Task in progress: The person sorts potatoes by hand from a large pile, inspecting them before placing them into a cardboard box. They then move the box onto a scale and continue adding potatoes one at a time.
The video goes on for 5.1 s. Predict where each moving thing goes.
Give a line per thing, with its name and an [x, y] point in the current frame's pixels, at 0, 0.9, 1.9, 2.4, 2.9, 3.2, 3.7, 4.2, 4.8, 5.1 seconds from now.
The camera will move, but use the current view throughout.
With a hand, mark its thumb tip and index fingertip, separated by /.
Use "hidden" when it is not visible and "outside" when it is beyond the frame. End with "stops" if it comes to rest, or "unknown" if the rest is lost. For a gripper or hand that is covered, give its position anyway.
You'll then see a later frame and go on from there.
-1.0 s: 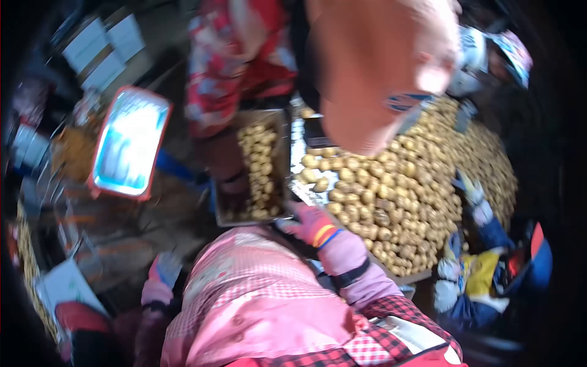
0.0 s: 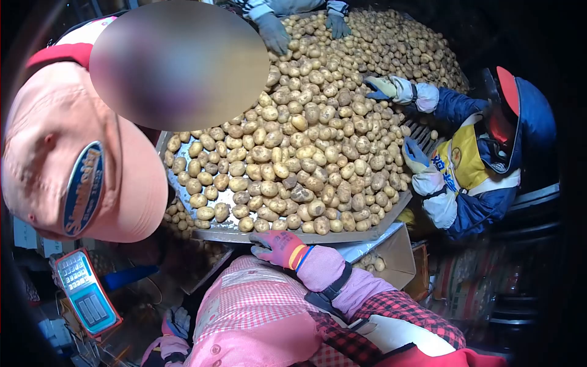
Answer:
left hand: [166, 309]/[174, 305] [166, 308]/[172, 304] [171, 314]/[178, 307] [175, 329]/[182, 321] [192, 336]/[190, 329] [174, 325]/[178, 319] [194, 358]/[196, 357] [193, 364]/[194, 363] [213, 362]/[212, 360] [212, 360]/[210, 355]
right hand: [255, 255]/[253, 236] [320, 159]/[326, 151] [259, 178]/[255, 156] [195, 230]/[189, 210] [202, 270]/[196, 253] [194, 268]/[187, 250] [168, 219]/[169, 210] [174, 239]/[171, 232] [171, 216]/[172, 213] [171, 217]/[171, 214]

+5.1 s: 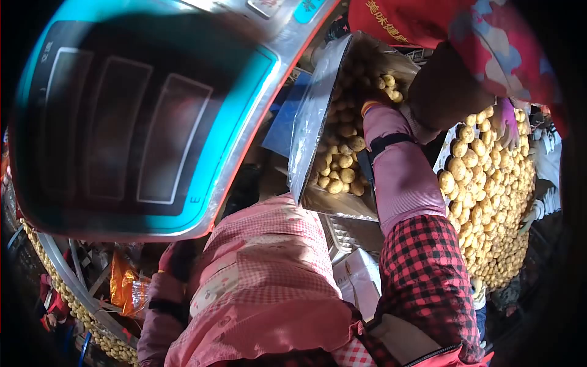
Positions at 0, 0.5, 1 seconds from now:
yellow potato: hidden [358, 188] [371, 285]
left hand: [191, 254]/[192, 244] [174, 201]/[186, 192] [224, 155]/[226, 159]
right hand: [360, 101]/[361, 98] [351, 199]/[363, 176] [364, 292]/[377, 280]

